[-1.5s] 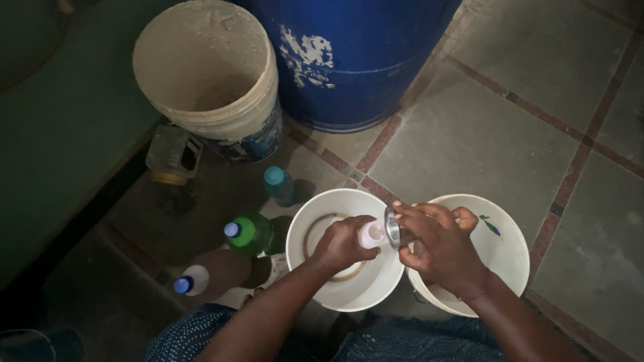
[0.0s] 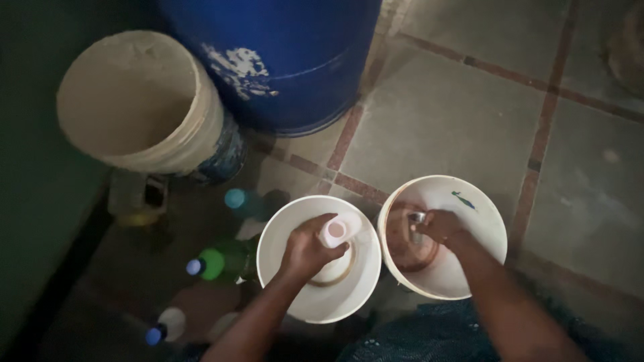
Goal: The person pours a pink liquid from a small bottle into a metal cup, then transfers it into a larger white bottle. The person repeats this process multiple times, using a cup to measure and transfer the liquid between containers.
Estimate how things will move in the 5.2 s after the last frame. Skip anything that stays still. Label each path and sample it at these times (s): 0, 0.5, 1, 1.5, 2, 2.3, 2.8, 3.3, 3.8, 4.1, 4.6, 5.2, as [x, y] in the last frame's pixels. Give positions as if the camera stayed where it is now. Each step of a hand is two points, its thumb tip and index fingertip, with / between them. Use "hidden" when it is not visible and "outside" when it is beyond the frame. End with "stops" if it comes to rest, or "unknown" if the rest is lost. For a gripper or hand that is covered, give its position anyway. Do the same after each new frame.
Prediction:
small steel cup: [417, 220] [413, 253] [421, 251] [426, 224] [444, 226] [457, 215] [437, 203] [396, 217] [379, 221] [375, 220] [370, 223] [367, 227]
right hand: [414, 231]/[425, 227] [398, 250]/[406, 251] [422, 240]/[428, 242] [428, 235]/[431, 234] [456, 243]/[453, 234] [461, 238]/[465, 233] [428, 225]/[445, 220] [390, 243]/[406, 186] [370, 250]/[384, 198] [367, 250]/[379, 195] [369, 250]/[373, 198] [368, 253]/[367, 200]

